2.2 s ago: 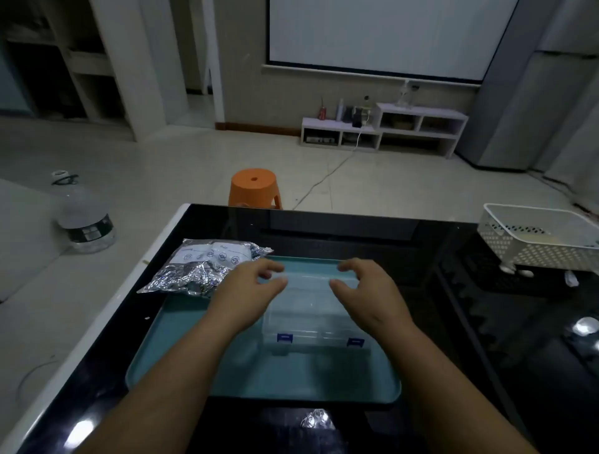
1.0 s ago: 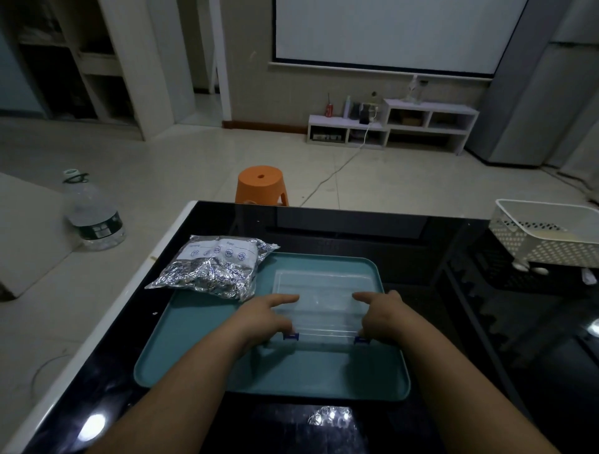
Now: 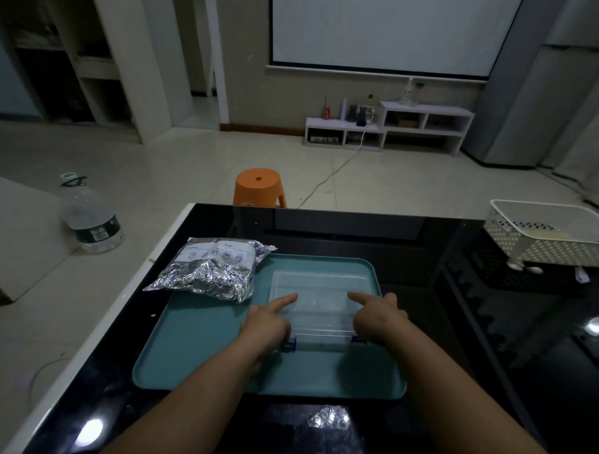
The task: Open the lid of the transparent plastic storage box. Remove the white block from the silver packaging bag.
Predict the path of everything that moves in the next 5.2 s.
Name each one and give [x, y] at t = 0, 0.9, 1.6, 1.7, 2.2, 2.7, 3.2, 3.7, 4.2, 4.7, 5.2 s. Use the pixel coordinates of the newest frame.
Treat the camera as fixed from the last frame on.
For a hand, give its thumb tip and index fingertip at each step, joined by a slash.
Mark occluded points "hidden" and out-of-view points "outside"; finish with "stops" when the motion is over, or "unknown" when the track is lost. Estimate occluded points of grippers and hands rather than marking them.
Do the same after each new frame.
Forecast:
silver foil packaging bag: [211, 268] [211, 268] [211, 268] [211, 268] [211, 268] [211, 268] [211, 268] [215, 271] [270, 247] [327, 267] [293, 285]
left hand: [281, 333]/[301, 293] [282, 333]/[300, 293] [285, 317]/[282, 306] [288, 310]/[280, 305] [273, 270]/[271, 280] [275, 295]/[285, 274] [243, 286]/[241, 249] [223, 288]/[236, 267] [261, 259]/[270, 247] [294, 261]/[284, 239] [265, 246]/[239, 221]
right hand: [365, 320]/[349, 288] [364, 325]/[350, 292] [354, 310]/[365, 293] [354, 307]/[365, 292] [368, 271]/[370, 279] [351, 277]/[352, 263] [323, 306]/[317, 292] [324, 306]/[319, 296] [319, 259]/[315, 268] [342, 272]/[340, 273] [324, 250]/[322, 258]

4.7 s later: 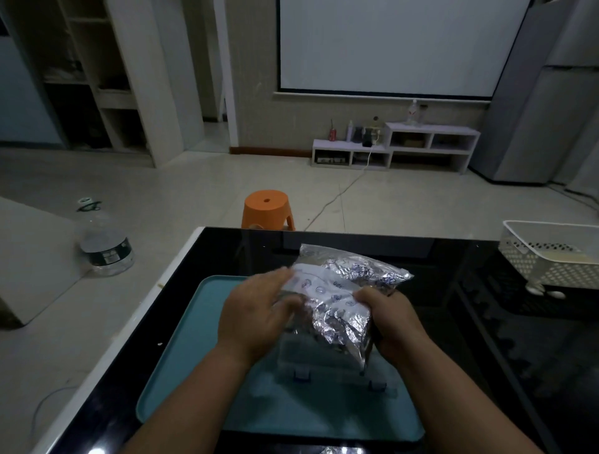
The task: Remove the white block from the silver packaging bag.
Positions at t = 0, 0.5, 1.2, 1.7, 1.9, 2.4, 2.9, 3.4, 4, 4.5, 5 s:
silver foil packaging bag: [337, 297] [301, 315] [311, 304] [306, 319] [306, 313] [307, 318] [304, 297] [307, 279] [251, 261] [247, 272] [233, 288]
loose pile of white pads: hidden hidden hidden hidden hidden hidden hidden hidden [235, 258] [227, 293] hidden
left hand: [302, 290]/[292, 265] [273, 273]/[247, 247] [311, 261]/[314, 240] [314, 263]/[320, 264] [308, 260]/[319, 252] [309, 271]/[320, 271] [233, 245]/[242, 245] [263, 273]/[257, 253] [216, 259]/[217, 248] [195, 284]/[209, 257] [208, 265]/[211, 265]
right hand: [352, 299]/[350, 300] [333, 277]/[331, 285] [342, 272]/[330, 271] [328, 278]/[314, 284] [335, 277]/[321, 282] [329, 279]/[314, 279] [365, 261]/[352, 262] [368, 252]/[353, 250] [316, 262]/[306, 256] [280, 290]/[282, 279] [265, 306]/[268, 275]

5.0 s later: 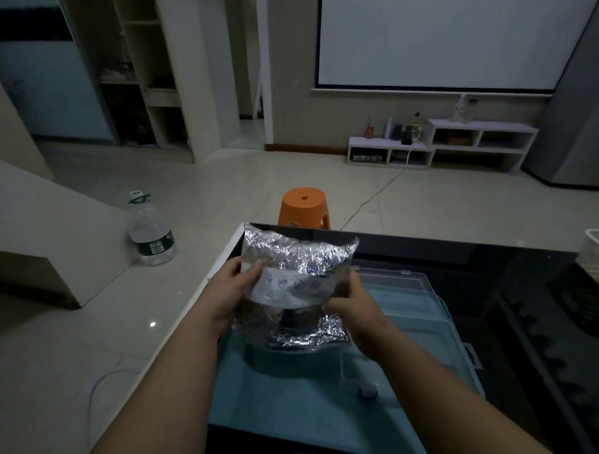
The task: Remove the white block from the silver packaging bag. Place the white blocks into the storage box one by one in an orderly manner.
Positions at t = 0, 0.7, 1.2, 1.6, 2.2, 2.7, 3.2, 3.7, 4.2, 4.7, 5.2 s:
silver foil packaging bag: [295, 290] [291, 297] [290, 301] [293, 290] [294, 278] [299, 274] [298, 265] [295, 273] stops
loose pile of white pads: hidden hidden hidden [273, 352] [280, 346] [281, 337] [281, 337] [281, 337] [284, 332] [277, 335] [311, 339]
small stack of white square pads: hidden hidden hidden hidden hidden hidden hidden [302, 330] [300, 332] [308, 320] [354, 284]
left hand: [265, 264]/[266, 264] [264, 261]/[261, 251] [250, 235]/[260, 261] [267, 255]/[267, 267] [257, 260]/[260, 257] [258, 272]/[261, 269] [258, 273]/[255, 273] [258, 278]/[253, 279] [276, 323]/[251, 290] [254, 292]/[251, 283] [301, 287]/[297, 262]
right hand: [322, 311]/[325, 278] [320, 263]/[321, 257] [303, 287]/[312, 280] [314, 273]/[317, 270] [318, 277]/[332, 264] [333, 285]/[334, 286] [333, 301]/[328, 282] [326, 307]/[324, 295] [304, 343]/[303, 309] [317, 326]/[315, 312] [353, 293]/[351, 279]

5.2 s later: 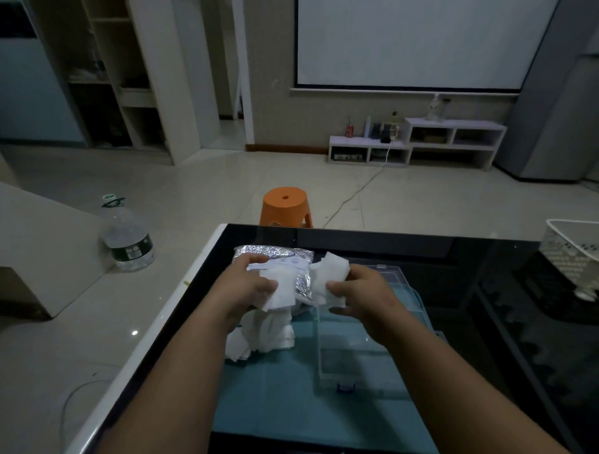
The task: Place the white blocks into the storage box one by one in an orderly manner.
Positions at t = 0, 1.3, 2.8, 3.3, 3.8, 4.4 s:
small stack of white square pads: [328, 279] [326, 284] [324, 285] [322, 280] [311, 275] [318, 287]
left hand: [277, 285]/[273, 260] [308, 284]/[315, 258] [320, 302]/[327, 265] [320, 283]/[311, 250] [302, 252]/[324, 259] [333, 280]/[328, 260]
right hand: [328, 288]/[326, 275] [328, 289]/[330, 279] [335, 271]/[334, 264] [325, 285]/[338, 264] [319, 281]/[327, 273] [312, 312]/[316, 231]

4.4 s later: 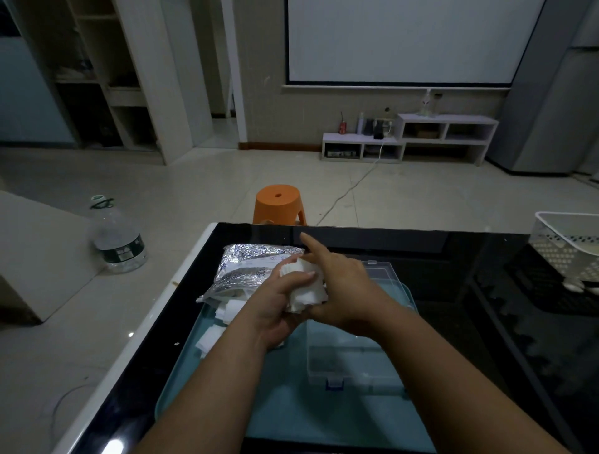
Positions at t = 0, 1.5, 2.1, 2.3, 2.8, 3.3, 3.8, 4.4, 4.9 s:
transparent plastic storage box with blue latches: [358, 340] [358, 340] [358, 340] [358, 340] [358, 340] [361, 353] [362, 352] [361, 356] [360, 357]
small stack of white square pads: [304, 285] [318, 286] [321, 316] [319, 311] [319, 308] [319, 309] [318, 312] stops
left hand: [319, 277]/[315, 257] [300, 284]/[308, 270] [307, 290]/[317, 295] [303, 285]/[310, 289] [300, 283]/[307, 287] [298, 284]/[303, 296] [294, 287]/[302, 300] [291, 286]/[299, 301] [294, 291]/[302, 307]
right hand: [298, 309]/[301, 227] [324, 301]/[324, 281] [320, 341]/[318, 301] [318, 334]/[315, 298] [317, 328]/[318, 298] [319, 332]/[319, 302] [326, 342]/[325, 315] [323, 349]/[311, 291] [322, 333]/[317, 311]

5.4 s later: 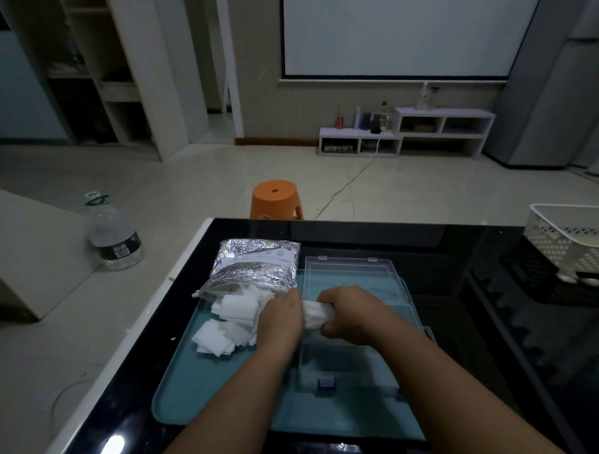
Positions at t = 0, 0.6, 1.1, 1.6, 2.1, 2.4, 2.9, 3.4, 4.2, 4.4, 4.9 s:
transparent plastic storage box with blue latches: [354, 349] [354, 333] stops
small stack of white square pads: [316, 315] [309, 275] [296, 267] [296, 278] [308, 280] [310, 274] [311, 279] [314, 286] [309, 284] [304, 280] [318, 293]
left hand: [290, 291]/[291, 302] [283, 253]/[309, 262] [261, 245]/[304, 248] [289, 254]/[297, 253] [299, 269]/[323, 265] [305, 268]/[323, 263] [300, 264]/[318, 264] [316, 288]/[327, 269] [310, 287]/[323, 274] [304, 276]/[312, 271] [311, 293]/[306, 285]
right hand: [323, 326]/[314, 310] [311, 292]/[316, 289] [307, 272]/[307, 268] [307, 265]/[323, 252] [304, 302]/[313, 271] [302, 291]/[318, 263] [310, 305]/[316, 268] [310, 318]/[309, 269] [306, 312]/[303, 275] [317, 266]/[317, 258] [327, 292]/[333, 288]

